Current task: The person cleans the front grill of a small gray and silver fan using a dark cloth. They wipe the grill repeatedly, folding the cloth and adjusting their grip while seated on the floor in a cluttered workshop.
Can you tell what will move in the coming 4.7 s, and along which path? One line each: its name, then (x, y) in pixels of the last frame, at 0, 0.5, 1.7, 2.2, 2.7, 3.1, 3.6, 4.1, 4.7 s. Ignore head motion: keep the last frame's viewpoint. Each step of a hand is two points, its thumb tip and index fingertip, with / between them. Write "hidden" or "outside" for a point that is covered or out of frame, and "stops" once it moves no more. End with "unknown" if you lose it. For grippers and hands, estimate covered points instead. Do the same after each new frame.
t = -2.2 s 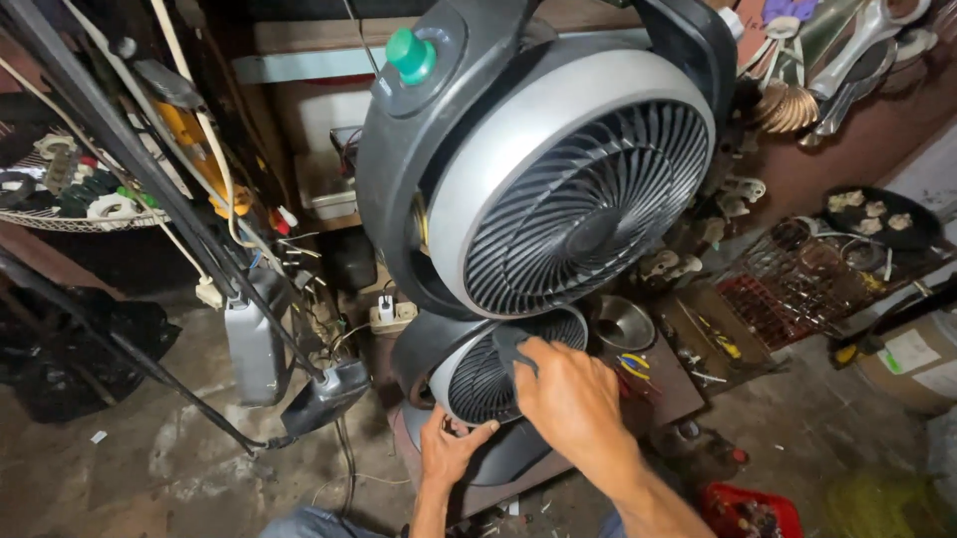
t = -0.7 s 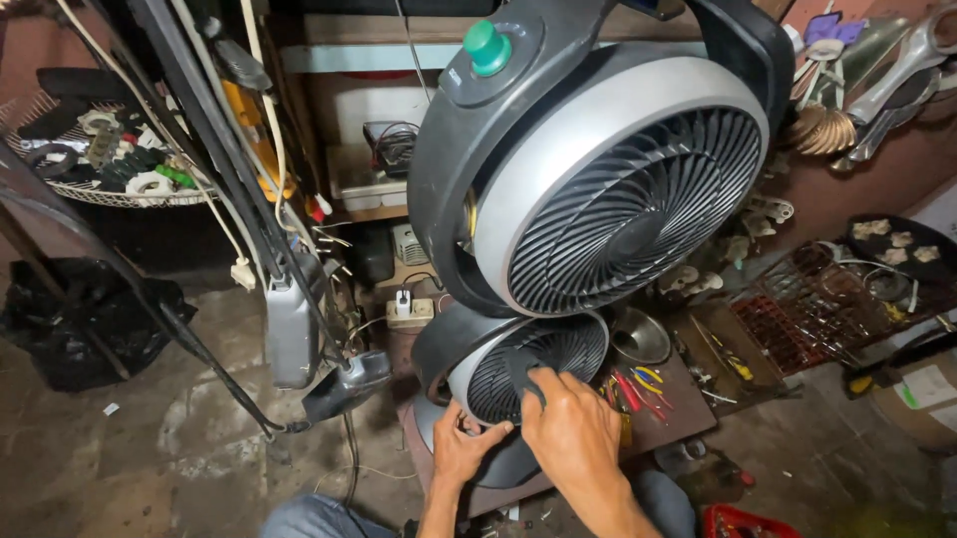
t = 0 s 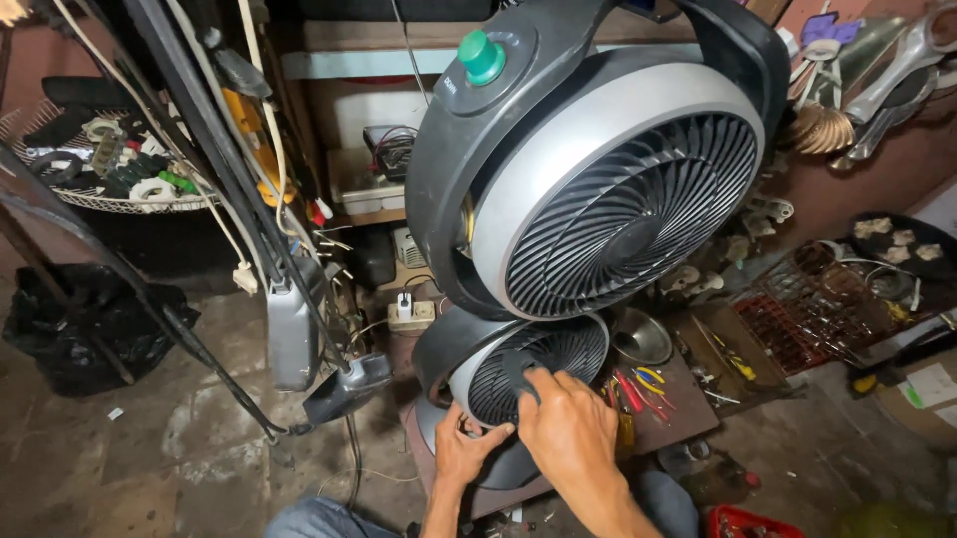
dark gray cloth: (520, 372) (527, 373) (528, 363) (515, 376) (506, 400) (500, 395) (537, 394) (514, 378) (504, 393)
green-handled tool: hidden hidden hidden (544, 399) (548, 407) (552, 414) (557, 422) hidden hidden
right hand: (527, 397)/(529, 372) (534, 401)/(534, 373) (538, 390)/(539, 365) (530, 400)/(525, 375) (507, 432)/(505, 404) (503, 426)/(504, 402) (546, 417)/(541, 391) (513, 405)/(519, 397) (506, 425)/(505, 396)

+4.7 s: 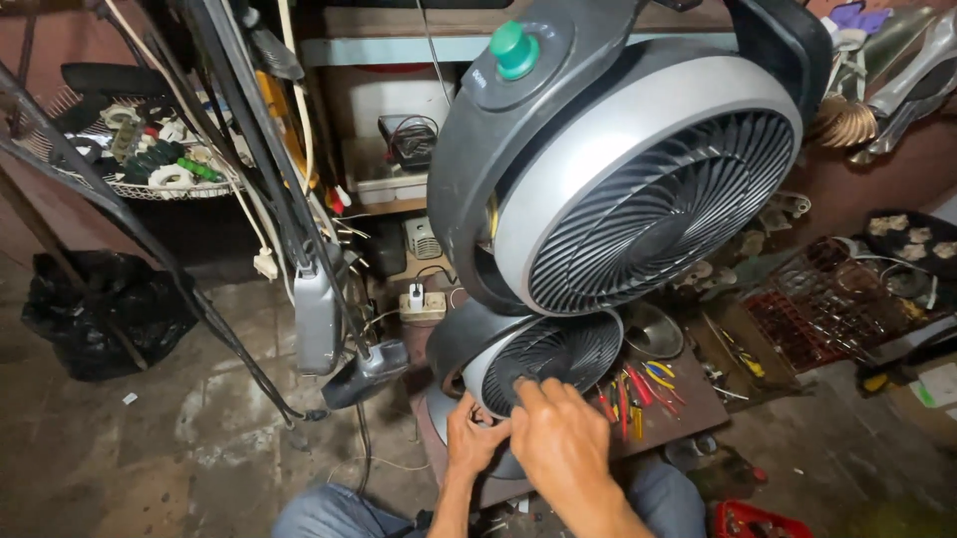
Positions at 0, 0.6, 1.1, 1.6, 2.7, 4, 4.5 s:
dark gray cloth: (519, 383) (523, 381) (531, 370) (534, 363) (567, 377) (500, 435) (499, 431)
left hand: (511, 415)/(485, 419) (516, 413)/(488, 418) (521, 415)/(497, 405) (521, 415)/(498, 408) (522, 415)/(499, 402) (490, 406)/(497, 398) (489, 405)/(498, 399)
right hand: (521, 413)/(519, 385) (525, 404)/(523, 374) (533, 400)/(530, 368) (544, 400)/(541, 371) (574, 385)/(575, 373) (516, 416)/(517, 406) (516, 417)/(514, 413)

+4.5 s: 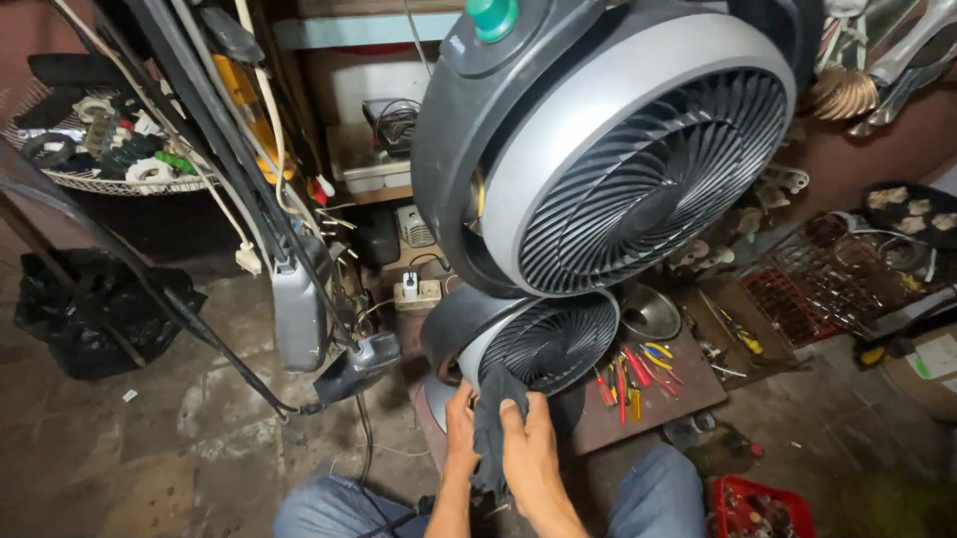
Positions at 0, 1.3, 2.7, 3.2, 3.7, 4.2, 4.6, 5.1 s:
dark gray cloth: (495, 418) (500, 418) (496, 416) (493, 418) (501, 403) (545, 396) (538, 379) (563, 380)
green-handled tool: hidden hidden hidden hidden hidden (577, 425) (553, 405) (590, 412)
left hand: (486, 391)/(494, 385) (479, 390)/(491, 379) (485, 392)/(492, 391) (480, 392)/(488, 381) (487, 399)/(492, 379) (518, 404)/(498, 394) stops
right hand: (511, 404)/(509, 400) (516, 403)/(510, 401) (505, 393)/(495, 389) (502, 396)/(494, 392) (523, 381)/(547, 383) (554, 417)/(555, 406) (538, 398)/(535, 376) (578, 409)/(572, 386)

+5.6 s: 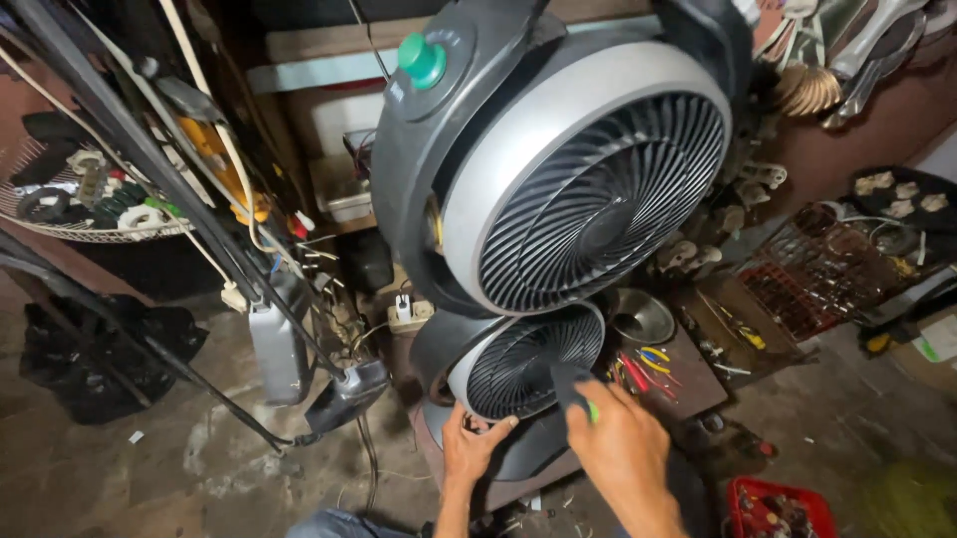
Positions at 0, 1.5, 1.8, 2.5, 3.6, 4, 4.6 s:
dark gray cloth: (570, 386) (628, 379) (598, 334) (600, 316) (593, 341) (594, 379) (602, 373)
green-handled tool: (592, 411) (685, 407) (641, 370) (630, 347) (637, 380) (644, 384) (655, 390)
left hand: (512, 418)/(487, 418) (490, 302)/(510, 288) (483, 297)/(474, 257) (484, 301)/(478, 266) (489, 306)/(470, 267) (487, 314)/(459, 274) (515, 309)/(463, 266)
right hand: (579, 411)/(578, 386) (639, 387)/(648, 382) (615, 355)/(614, 334) (617, 341)/(603, 334) (612, 369)/(605, 345) (609, 355)/(620, 340) (615, 373)/(617, 362)

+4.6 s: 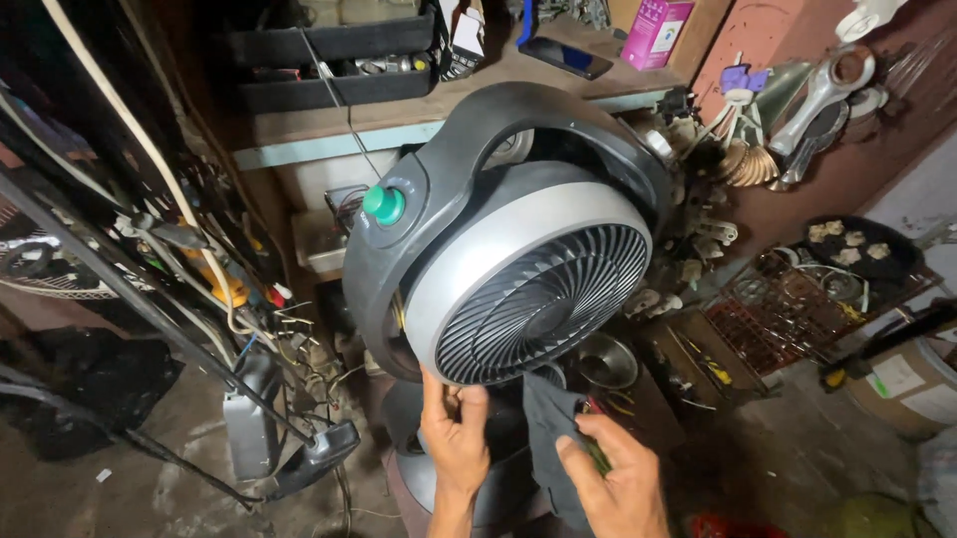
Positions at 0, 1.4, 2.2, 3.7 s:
dark gray cloth: (553, 441) (539, 432) (562, 438) outside
green-handled tool: (600, 459) hidden hidden (645, 522)
left hand: (473, 385)/(428, 340) (485, 381)/(434, 344) (487, 384)/(454, 352) (549, 485)/(579, 497)
right hand: (564, 442)/(568, 430) (553, 406)/(546, 419) (578, 422)/(577, 430) (607, 518)/(589, 528)

